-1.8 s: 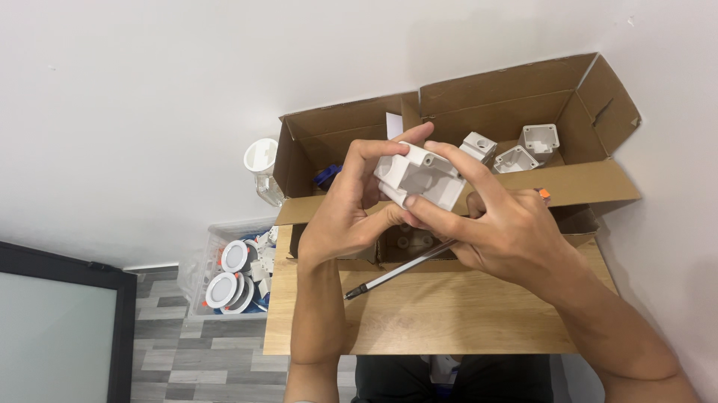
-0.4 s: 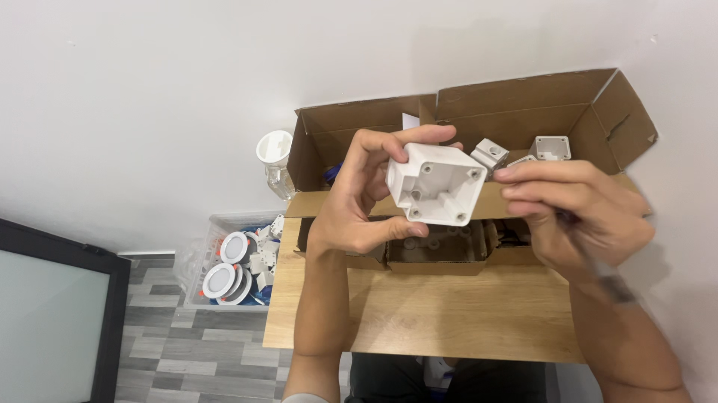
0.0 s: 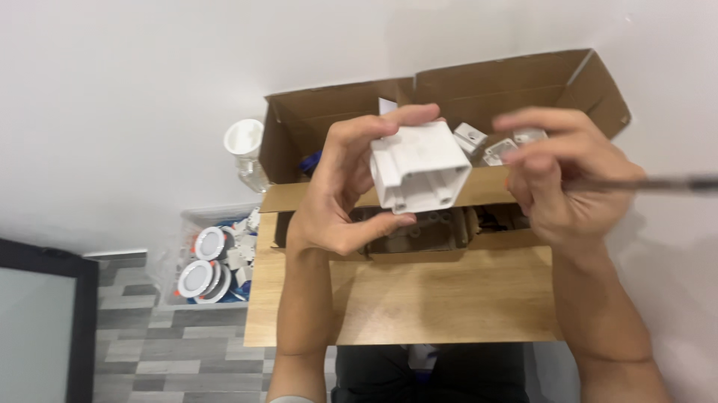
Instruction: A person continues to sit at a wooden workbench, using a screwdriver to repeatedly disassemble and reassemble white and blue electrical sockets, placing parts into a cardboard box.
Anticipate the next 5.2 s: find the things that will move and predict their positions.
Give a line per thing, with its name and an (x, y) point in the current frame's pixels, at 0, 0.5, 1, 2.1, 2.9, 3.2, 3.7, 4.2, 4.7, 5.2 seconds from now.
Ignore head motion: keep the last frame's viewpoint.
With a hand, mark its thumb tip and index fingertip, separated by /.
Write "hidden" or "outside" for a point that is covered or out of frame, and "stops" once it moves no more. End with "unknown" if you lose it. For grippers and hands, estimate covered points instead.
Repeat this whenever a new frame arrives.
white square socket housing: (418, 167) (439, 169) (475, 144) (501, 111) (513, 143) stops
orange-handled screwdriver: (623, 185) (546, 135) (530, 158) (518, 132) (509, 138) (511, 177) (439, 303) (493, 299) (499, 286) (513, 289)
white and blue electrical socket: hidden hidden hidden hidden hidden hidden hidden (244, 247) (184, 283) (319, 317)
left hand: (414, 215)/(393, 133) (438, 205)/(425, 171) (468, 185)/(456, 126) (421, 291)/(414, 254) (307, 338)/(303, 326) (210, 302)/(207, 299) (252, 271)/(232, 266) (255, 248)/(238, 244) (193, 290)/(166, 280) (339, 341)/(320, 301)
right hand: (544, 160)/(512, 157) (509, 145)/(485, 104) (485, 161)/(482, 110) (510, 138)/(502, 133) (517, 141)/(516, 140) (529, 181)/(517, 175) (443, 304)/(435, 303) (492, 295)/(486, 293) (497, 281)/(491, 277) (437, 327)/(437, 313)

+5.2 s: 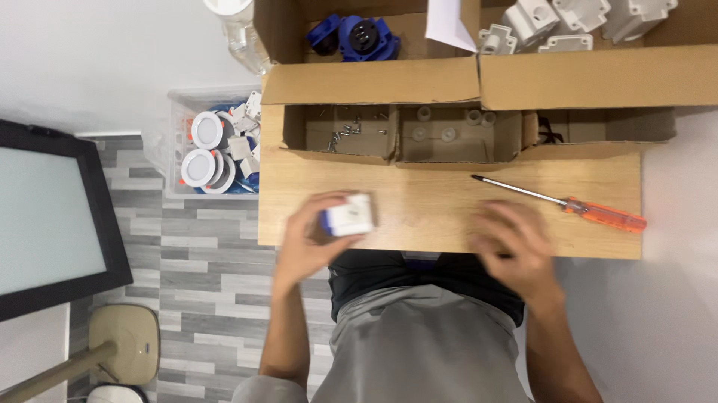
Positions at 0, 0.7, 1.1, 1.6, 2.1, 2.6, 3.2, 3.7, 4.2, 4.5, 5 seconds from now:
white and blue electrical socket: (348, 216) (426, 205) stops
small translucent threaded cap: (353, 212) (437, 205) (439, 199) (440, 202) (440, 204) (440, 206) (436, 195) (432, 184) (432, 159) (431, 143) (459, 106)
left hand: (367, 240)/(348, 201) (437, 212)/(448, 195) (457, 212)/(436, 199) (442, 209)/(452, 201) (436, 218)/(461, 221) (464, 221)/(452, 185) (445, 214)/(452, 209) (425, 189)/(432, 201) (427, 159)/(436, 147) (431, 149)/(431, 155) (451, 205)/(444, 205)
right hand: (471, 233)/(475, 221) (437, 223)/(446, 184) stops

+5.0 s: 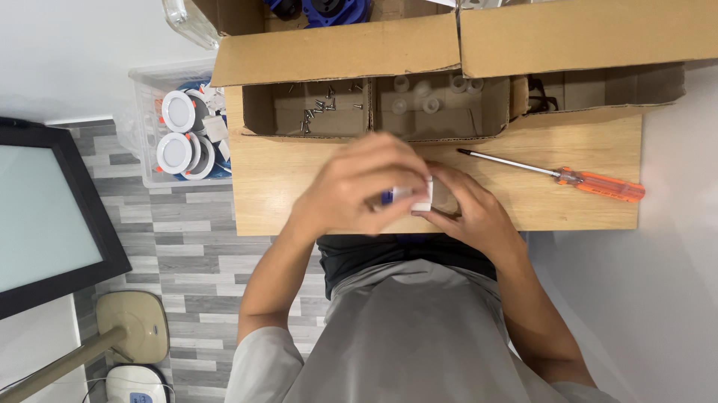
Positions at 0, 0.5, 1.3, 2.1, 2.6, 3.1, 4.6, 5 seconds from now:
orange-handled screwdriver: (553, 174) (552, 175) (557, 213) (527, 231) stops
left hand: (428, 196)/(422, 195) (371, 213)/(426, 203) (427, 225)/(410, 190) (424, 215)/(417, 183) stops
right hand: (420, 208)/(429, 169) (561, 194)/(573, 174) (610, 235)/(620, 221) (583, 239)/(584, 230) (578, 232)/(562, 224) (571, 237)/(559, 244) (573, 243)/(555, 216) (562, 242)/(566, 229)

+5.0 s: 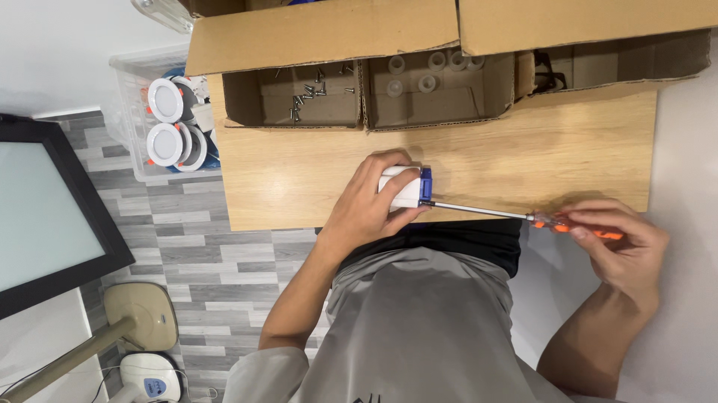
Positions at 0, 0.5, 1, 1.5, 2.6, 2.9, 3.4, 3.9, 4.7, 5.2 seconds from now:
left hand: (428, 205)/(417, 169) (429, 204)/(418, 169) (430, 204)/(418, 169) (430, 202)/(418, 169) (427, 201)/(416, 168) (425, 200)/(413, 169) (423, 201)/(413, 169) (423, 201)/(414, 169) (427, 200)/(415, 169) (434, 203)/(432, 196)
right hand: (570, 227)/(574, 214) (584, 213)/(576, 218) (587, 242)/(574, 202) (567, 237)/(582, 226) (580, 237)/(600, 230) (598, 203)/(577, 222) (574, 238)/(593, 228) (582, 218)/(583, 211) (582, 233)/(589, 215) (589, 239)/(602, 223)

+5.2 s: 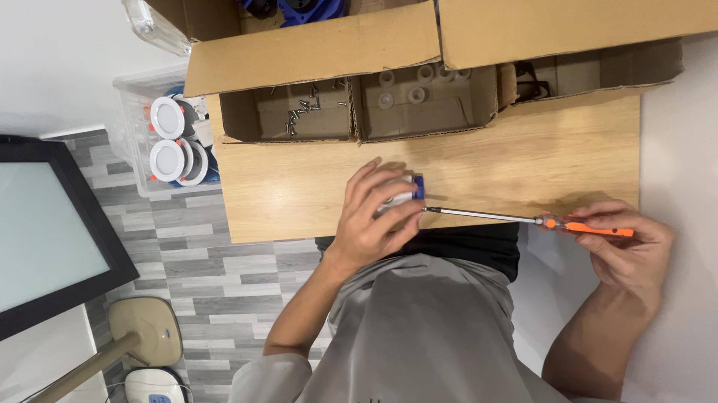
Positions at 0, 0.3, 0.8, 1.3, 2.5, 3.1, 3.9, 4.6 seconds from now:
orange-handled screwdriver: (532, 221) (545, 216) (560, 198) (538, 212) (526, 211) (518, 219) stops
left hand: (423, 210)/(421, 203) (388, 187)/(383, 182) (363, 188)/(344, 188) (417, 216)/(403, 174) (403, 208)/(417, 185) (419, 215)/(416, 187) stops
right hand: (580, 241)/(591, 225) (592, 240)/(608, 223) (606, 230)/(620, 217) (616, 221)/(615, 209) (599, 220)/(598, 211) (568, 223)/(564, 214) (570, 217)/(559, 216) (567, 223)/(564, 222)

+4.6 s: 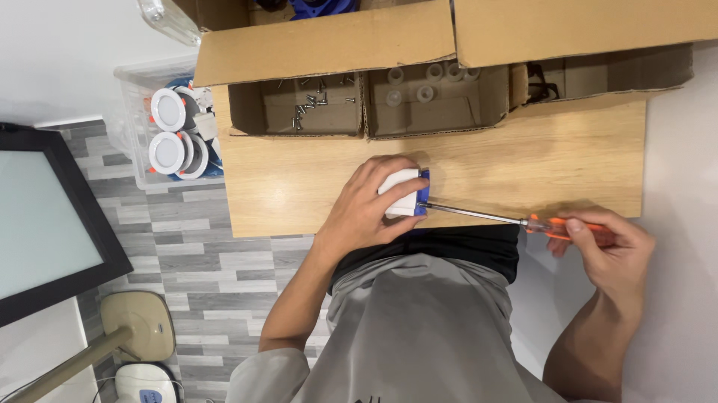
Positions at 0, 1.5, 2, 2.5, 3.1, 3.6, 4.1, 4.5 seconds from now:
right hand: (571, 222)/(567, 221) (565, 228)/(572, 217) (580, 207)/(563, 228) (564, 238)/(580, 228) (563, 232)/(572, 224) (567, 220)/(566, 215) (570, 239)/(580, 232) (575, 238)/(584, 236)

